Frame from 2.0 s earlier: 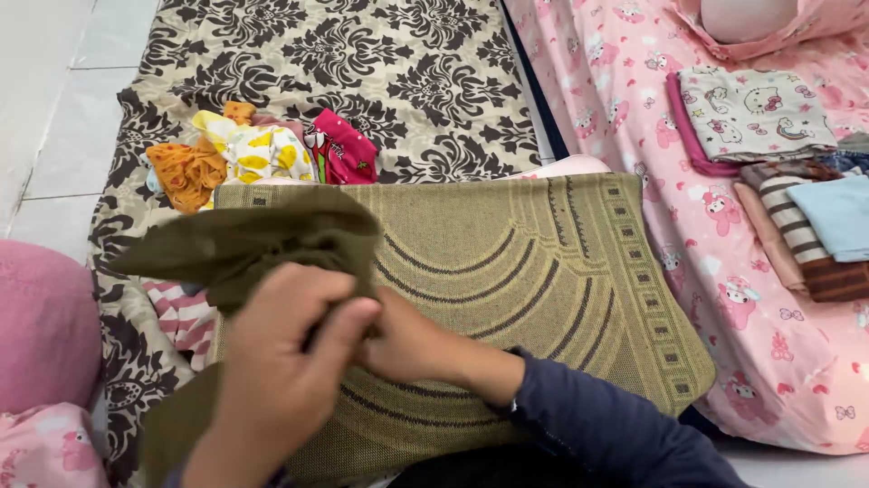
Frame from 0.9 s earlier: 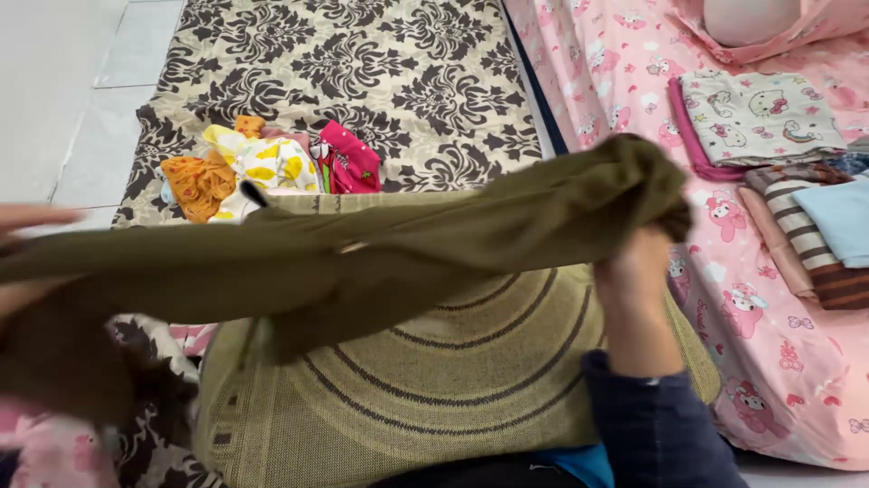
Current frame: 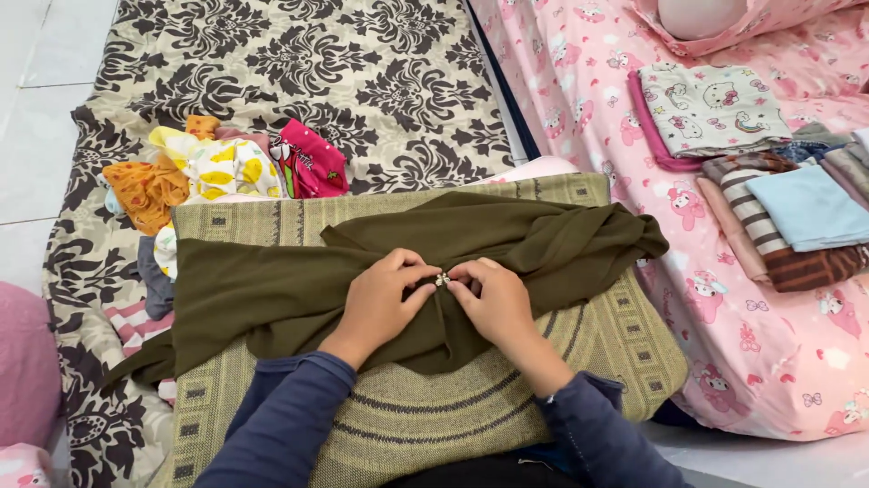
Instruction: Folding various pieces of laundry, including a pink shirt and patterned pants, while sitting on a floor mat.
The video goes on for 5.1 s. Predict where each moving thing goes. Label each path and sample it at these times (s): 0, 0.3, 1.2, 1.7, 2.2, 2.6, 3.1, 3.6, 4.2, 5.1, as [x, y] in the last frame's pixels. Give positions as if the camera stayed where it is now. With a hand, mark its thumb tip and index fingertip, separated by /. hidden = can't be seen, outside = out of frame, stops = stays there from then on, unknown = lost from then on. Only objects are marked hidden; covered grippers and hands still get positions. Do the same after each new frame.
small gold brooch: [443, 278] [445, 283] [448, 288] [446, 286] [451, 287] [449, 284] [656, 313] [819, 335] [806, 337] [806, 337]
left hand: [431, 289]/[435, 273] [433, 288]/[434, 281] [438, 289]/[440, 276] [436, 285]/[434, 278] [439, 288]/[437, 282] [435, 288]/[433, 281] [434, 294]/[436, 278] [439, 299]/[429, 291] [449, 336]/[446, 321] [86, 333]/[106, 302]
right hand: [451, 287]/[454, 275] [442, 294]/[452, 279] [454, 298]/[450, 281] [452, 298]/[446, 278] [457, 299]/[451, 282] [455, 299]/[450, 278] [568, 268]/[577, 255] [800, 337]/[822, 348] [451, 361]/[451, 319] [694, 223]/[688, 196]

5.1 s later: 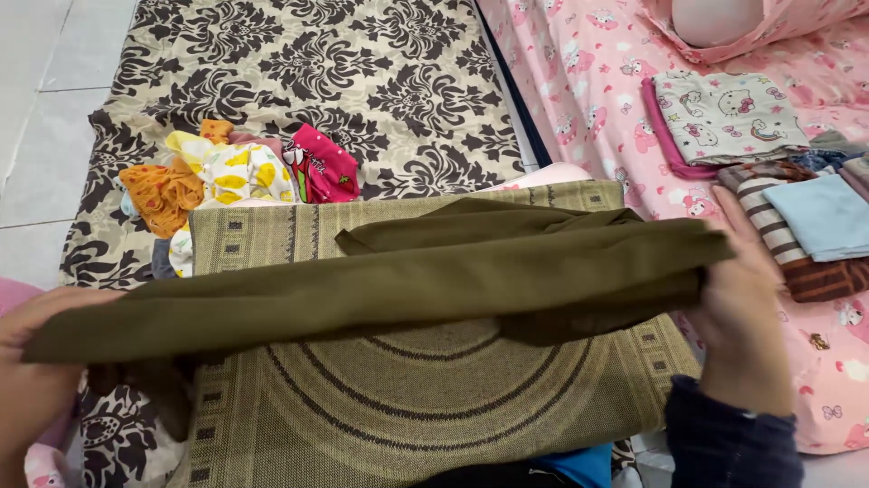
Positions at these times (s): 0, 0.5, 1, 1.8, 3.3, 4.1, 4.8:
olive green scarf: [414, 278] [391, 345] [427, 321] [429, 319] [422, 315] [424, 314] [410, 316]
left hand: [105, 332]/[125, 302] [131, 366]/[157, 357] [268, 306]/[261, 258] [293, 365]/[302, 339] [443, 406]/[439, 409] [401, 431]/[391, 394] [261, 365]/[232, 299]
right hand: [711, 229]/[704, 202] [643, 350]/[614, 322] [623, 311]/[608, 315] [651, 347]/[640, 312] [508, 391]/[507, 377] [529, 438]/[534, 418] [574, 325]/[585, 315]

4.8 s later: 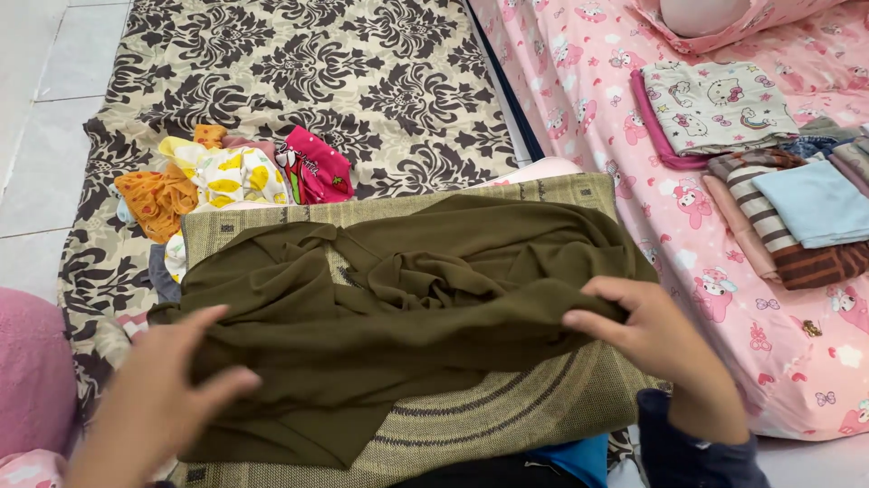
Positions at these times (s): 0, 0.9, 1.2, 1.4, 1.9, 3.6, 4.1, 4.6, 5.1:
olive green scarf: [401, 319] [400, 318] [405, 320] [401, 324] [408, 325] [408, 334] [414, 358] [409, 340] [402, 332]
left hand: [251, 371]/[222, 305] [467, 404]/[453, 392] [443, 422]/[435, 400] [431, 432]/[415, 437] [366, 433]/[371, 415] [301, 452]/[303, 411] [91, 464]/[100, 443] unknown
right hand: [567, 324]/[577, 314] [509, 363]/[511, 348] [547, 335]/[537, 318] [584, 302]/[573, 289] [682, 259]/[660, 232] [670, 316]/[661, 307] [868, 320]/[851, 332] [802, 355]/[780, 342] [448, 288]/[440, 272]

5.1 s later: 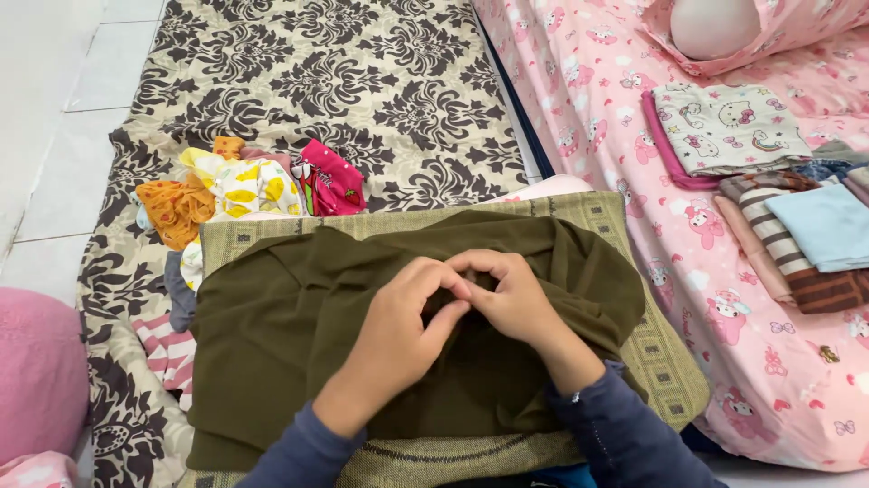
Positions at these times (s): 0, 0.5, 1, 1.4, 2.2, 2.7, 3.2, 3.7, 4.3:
olive green scarf: [407, 332] [416, 322] [412, 333] [416, 321] [419, 331] [418, 337] [422, 341] stops
left hand: [466, 318]/[457, 305] [340, 296]/[345, 271] [275, 363]/[285, 330] [230, 347]/[232, 328] [428, 302]/[410, 247] [453, 297]/[453, 293] [466, 287]/[453, 254] [470, 281]/[464, 282] [461, 272]/[468, 264]
right hand: [453, 291]/[445, 276] [473, 281]/[476, 268] [541, 208]/[541, 193] [556, 188]/[555, 178] [470, 264]/[469, 256] [504, 289]/[484, 262] [512, 271]/[513, 262] [522, 293]/[511, 282] [504, 295]/[500, 271]

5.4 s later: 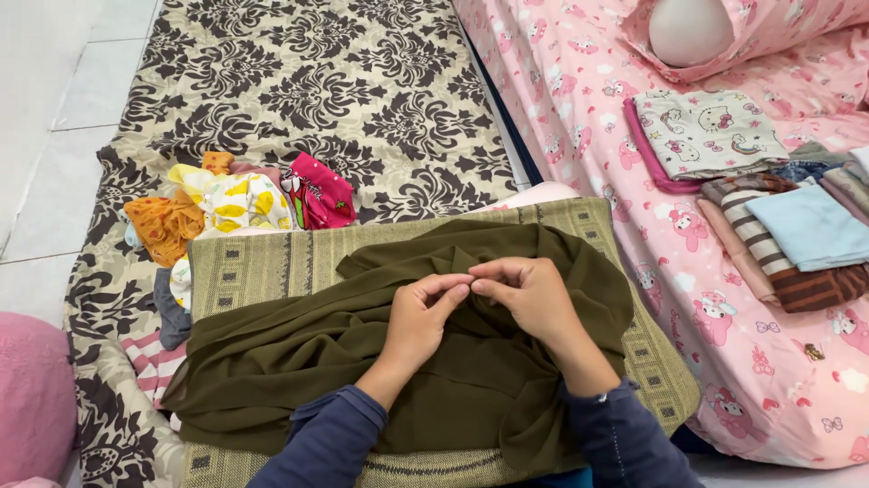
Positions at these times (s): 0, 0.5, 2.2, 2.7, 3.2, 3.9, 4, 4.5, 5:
olive green scarf: [421, 346] [419, 348] [413, 327] [413, 323] [404, 326] [431, 131] [428, 90] [405, 122] [382, 281]
left hand: [464, 289]/[472, 281] [455, 291]/[458, 284] [30, 372]/[38, 380] unknown
right hand: [478, 285]/[474, 275] [479, 302]/[487, 294] unknown

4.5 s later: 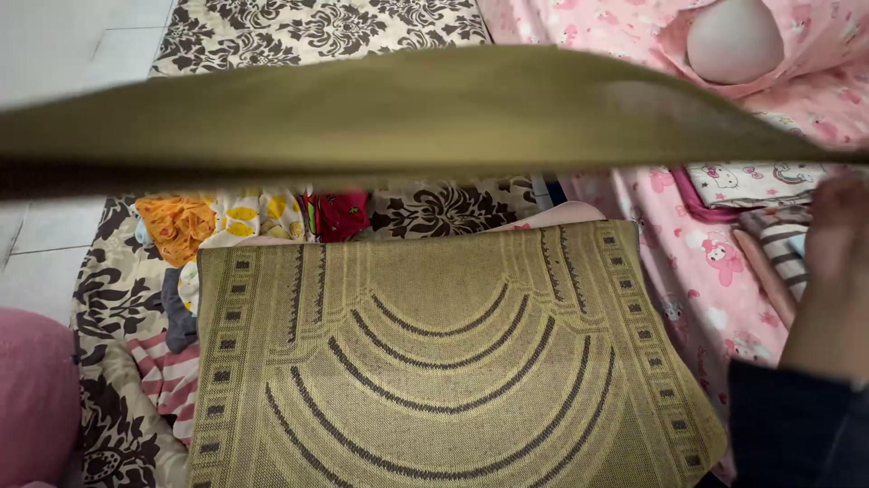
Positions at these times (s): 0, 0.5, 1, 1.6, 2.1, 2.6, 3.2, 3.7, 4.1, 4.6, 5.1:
olive green scarf: [428, 122] [400, 296] [390, 286] [398, 285] [430, 276] [429, 263] [429, 267] stops
right hand: [832, 200]/[825, 199] [834, 339]/[826, 343] [652, 337]/[669, 295] [679, 325]/[657, 281] [500, 279]/[484, 278] [477, 297]/[474, 290] [479, 300]/[474, 289] [484, 301]/[478, 288] [476, 286]/[473, 275] [466, 287]/[461, 266] [489, 269]/[487, 260]

